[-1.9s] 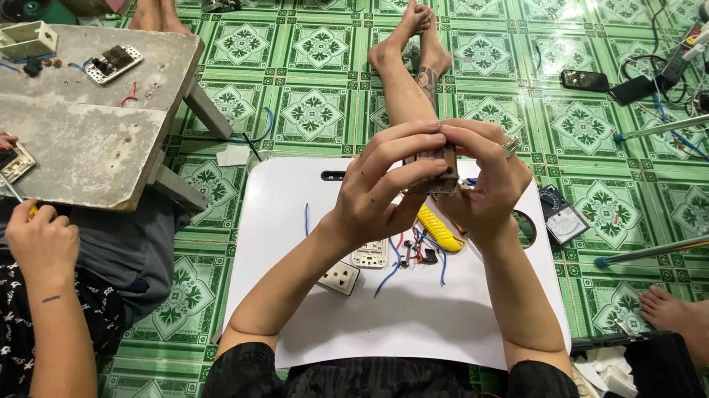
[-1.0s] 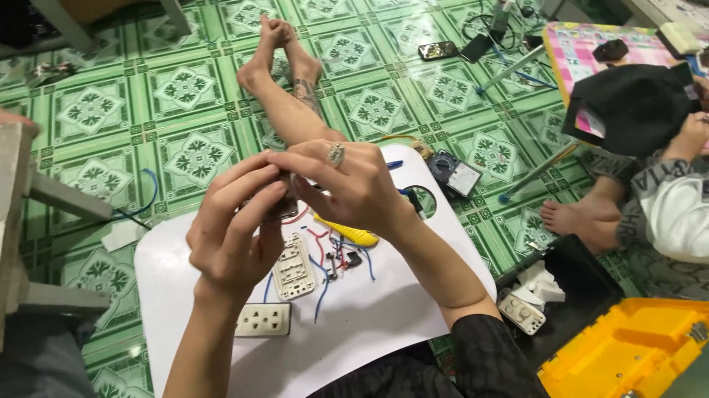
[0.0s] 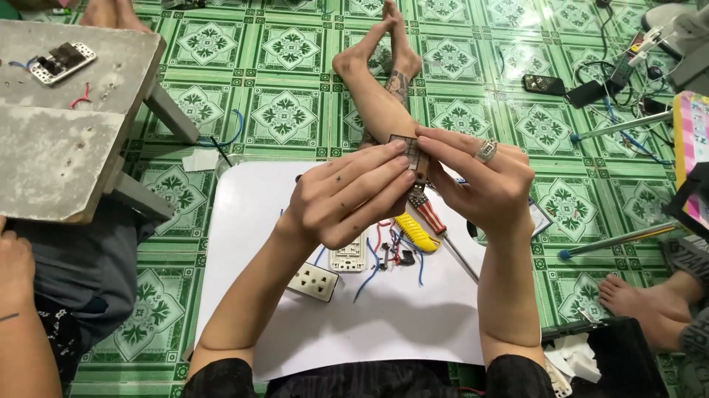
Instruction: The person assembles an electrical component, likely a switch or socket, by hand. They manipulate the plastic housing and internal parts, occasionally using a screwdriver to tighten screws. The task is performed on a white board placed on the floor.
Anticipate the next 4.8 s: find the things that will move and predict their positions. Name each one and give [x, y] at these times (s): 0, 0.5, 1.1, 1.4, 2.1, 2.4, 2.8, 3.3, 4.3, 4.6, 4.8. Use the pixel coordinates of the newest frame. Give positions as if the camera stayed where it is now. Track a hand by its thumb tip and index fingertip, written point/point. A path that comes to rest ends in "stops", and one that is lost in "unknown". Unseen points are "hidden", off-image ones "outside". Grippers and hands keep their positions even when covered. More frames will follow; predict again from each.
translucent brown plastic socket housing: [409, 158] [411, 175] [427, 147] [427, 146] [405, 173] [391, 175] [399, 188] [396, 185] [413, 163] [419, 165] [428, 161]
left hand: [417, 185]/[417, 178] [417, 191]/[415, 183] [409, 171]/[401, 121] [413, 181]/[407, 117] [408, 179]/[402, 127] [405, 189]/[403, 136] [415, 207]/[418, 160] [420, 208]/[403, 160] [417, 181]/[428, 177] [427, 181]/[434, 181] [442, 187]/[434, 184]
right hand: [433, 149]/[425, 149] [418, 158]/[411, 163] [423, 178]/[428, 138] [426, 180]/[447, 98] [393, 197]/[414, 147] [455, 316]/[452, 313] [506, 397]/outside [544, 319]/[530, 296] [428, 199]/[440, 190] [438, 199]/[449, 190] [437, 196]/[455, 178]

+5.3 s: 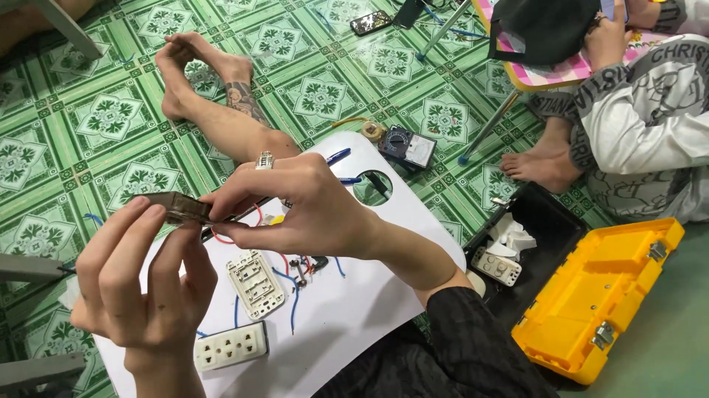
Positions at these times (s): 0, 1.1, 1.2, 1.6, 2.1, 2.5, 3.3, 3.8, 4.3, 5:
translucent brown plastic socket housing: [177, 208] [154, 197] [154, 195] [149, 193] [153, 195] stops
left hand: [188, 219]/[187, 222] [164, 234]/[163, 216] [165, 229]/[160, 219] [152, 229]/[163, 219] [188, 231]/[179, 220] [184, 218]/[169, 219] [184, 221]/[170, 222] [184, 220]/[171, 220] [180, 219]/[168, 220] [173, 222]/[164, 225]
right hand: [216, 235]/[213, 212] [213, 213]/[218, 200] [213, 213]/[220, 198] [210, 213]/[216, 198] [196, 229]/[202, 211] [208, 232]/[211, 217] [204, 232]/[212, 221] stops

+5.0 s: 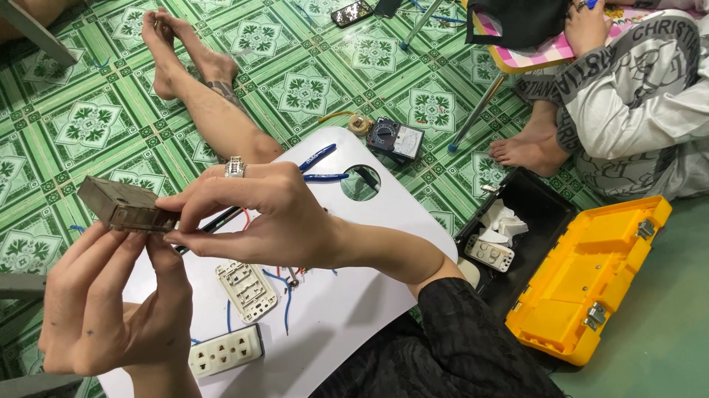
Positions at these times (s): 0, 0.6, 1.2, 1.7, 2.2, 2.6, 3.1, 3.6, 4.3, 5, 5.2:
translucent brown plastic socket housing: [126, 205] [112, 207] [112, 213] [114, 209] [140, 207] [217, 274] [246, 277] [258, 272] stops
left hand: [146, 231]/[137, 235] [134, 232]/[127, 226] [109, 257]/[130, 225] [137, 247]/[132, 227] [165, 223]/[119, 219] [234, 288]/[198, 277] [248, 297]/[244, 286] [249, 299]/[252, 289] [252, 295]/[245, 284] stops
right hand: [173, 241]/[182, 226] [171, 229]/[182, 215] [176, 228]/[181, 212] [170, 224]/[177, 218] [178, 232]/[182, 219] [247, 287]/[245, 275] [272, 286]/[269, 265] [284, 278]/[253, 256] [279, 278]/[253, 261] [272, 288]/[255, 262] [271, 281]/[255, 261]

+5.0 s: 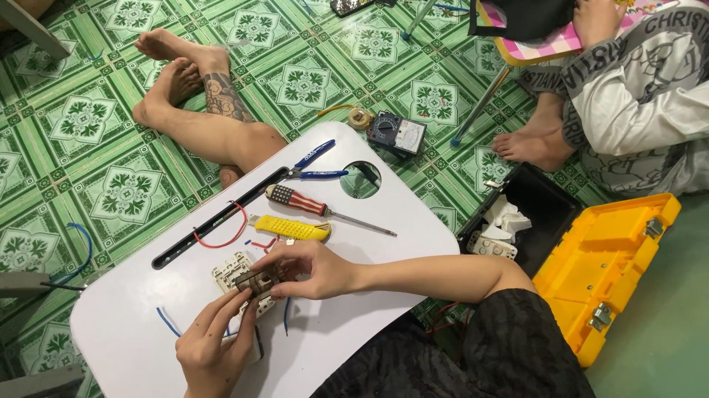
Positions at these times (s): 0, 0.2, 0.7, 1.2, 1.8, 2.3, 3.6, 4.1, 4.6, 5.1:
translucent brown plastic socket housing: [257, 281] [258, 281] [258, 282] [261, 282] [261, 279] [259, 278] [260, 269] [261, 274] [266, 278] [271, 290]
left hand: [252, 299]/[247, 293] [251, 300]/[246, 291] [254, 299]/[250, 292] [254, 300]/[253, 291] [257, 303]/[252, 291] [253, 293]/[253, 290] [243, 296]/[247, 279] [248, 297]/[237, 277] [250, 306]/[242, 277] [255, 306]/[256, 286]
right hand: [271, 293]/[254, 267] [271, 286]/[253, 266] [274, 279]/[256, 266] [276, 277]/[258, 267] [278, 277]/[258, 264] [278, 277]/[260, 262] [282, 276]/[262, 251] [275, 286]/[255, 250] [282, 276]/[267, 252] [278, 276]/[277, 288]

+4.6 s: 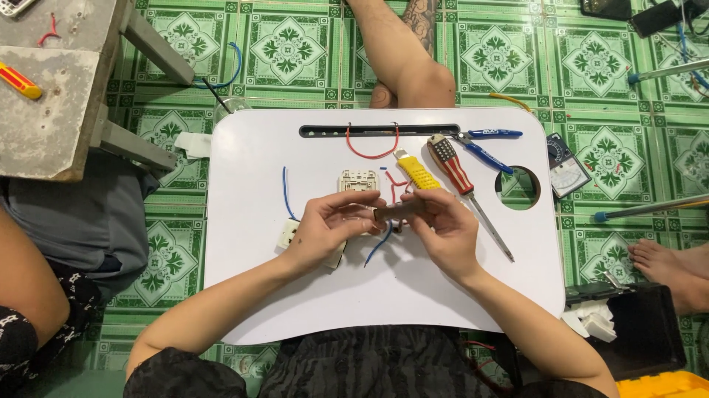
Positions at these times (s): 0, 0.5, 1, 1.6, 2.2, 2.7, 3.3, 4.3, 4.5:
translucent brown plastic socket housing: [398, 211] [400, 225] [395, 226] [388, 230] [383, 224] [385, 227] [386, 232] [363, 196] [357, 192]
left hand: [373, 224]/[380, 195] [376, 227]/[382, 210] [374, 231]/[376, 208] [373, 220]/[382, 203] [384, 232]/[392, 212] [384, 234]/[386, 219] [386, 237]/[385, 227] [361, 203]/[354, 189] [351, 191]/[350, 182]
right hand: [405, 218]/[414, 190] [416, 218]/[414, 230] [425, 220]/[434, 208] [396, 249]/[403, 225] [393, 238]/[405, 203] [390, 241]/[406, 200] [391, 243]/[406, 232] [430, 194]/[421, 184] [432, 196]/[424, 184]

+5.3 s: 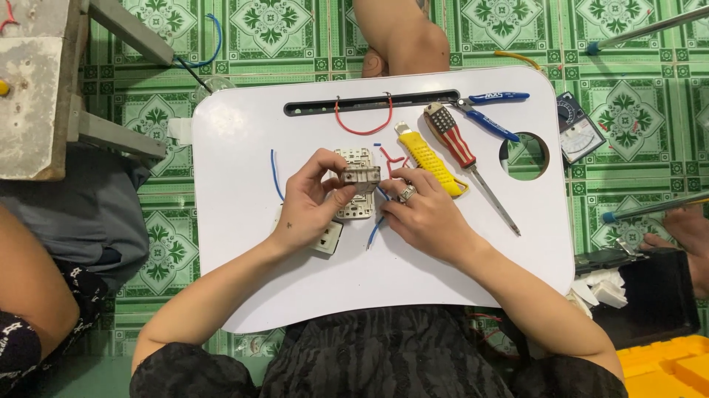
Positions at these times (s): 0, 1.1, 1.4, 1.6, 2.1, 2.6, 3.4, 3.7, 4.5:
left hand: [359, 186]/[351, 171] [354, 183]/[357, 172] [353, 180]/[355, 170] [354, 179]/[353, 167] [365, 195]/[354, 174] [352, 189]/[346, 182] [345, 195]/[355, 203] [347, 193]/[356, 202] [346, 191]/[354, 195]

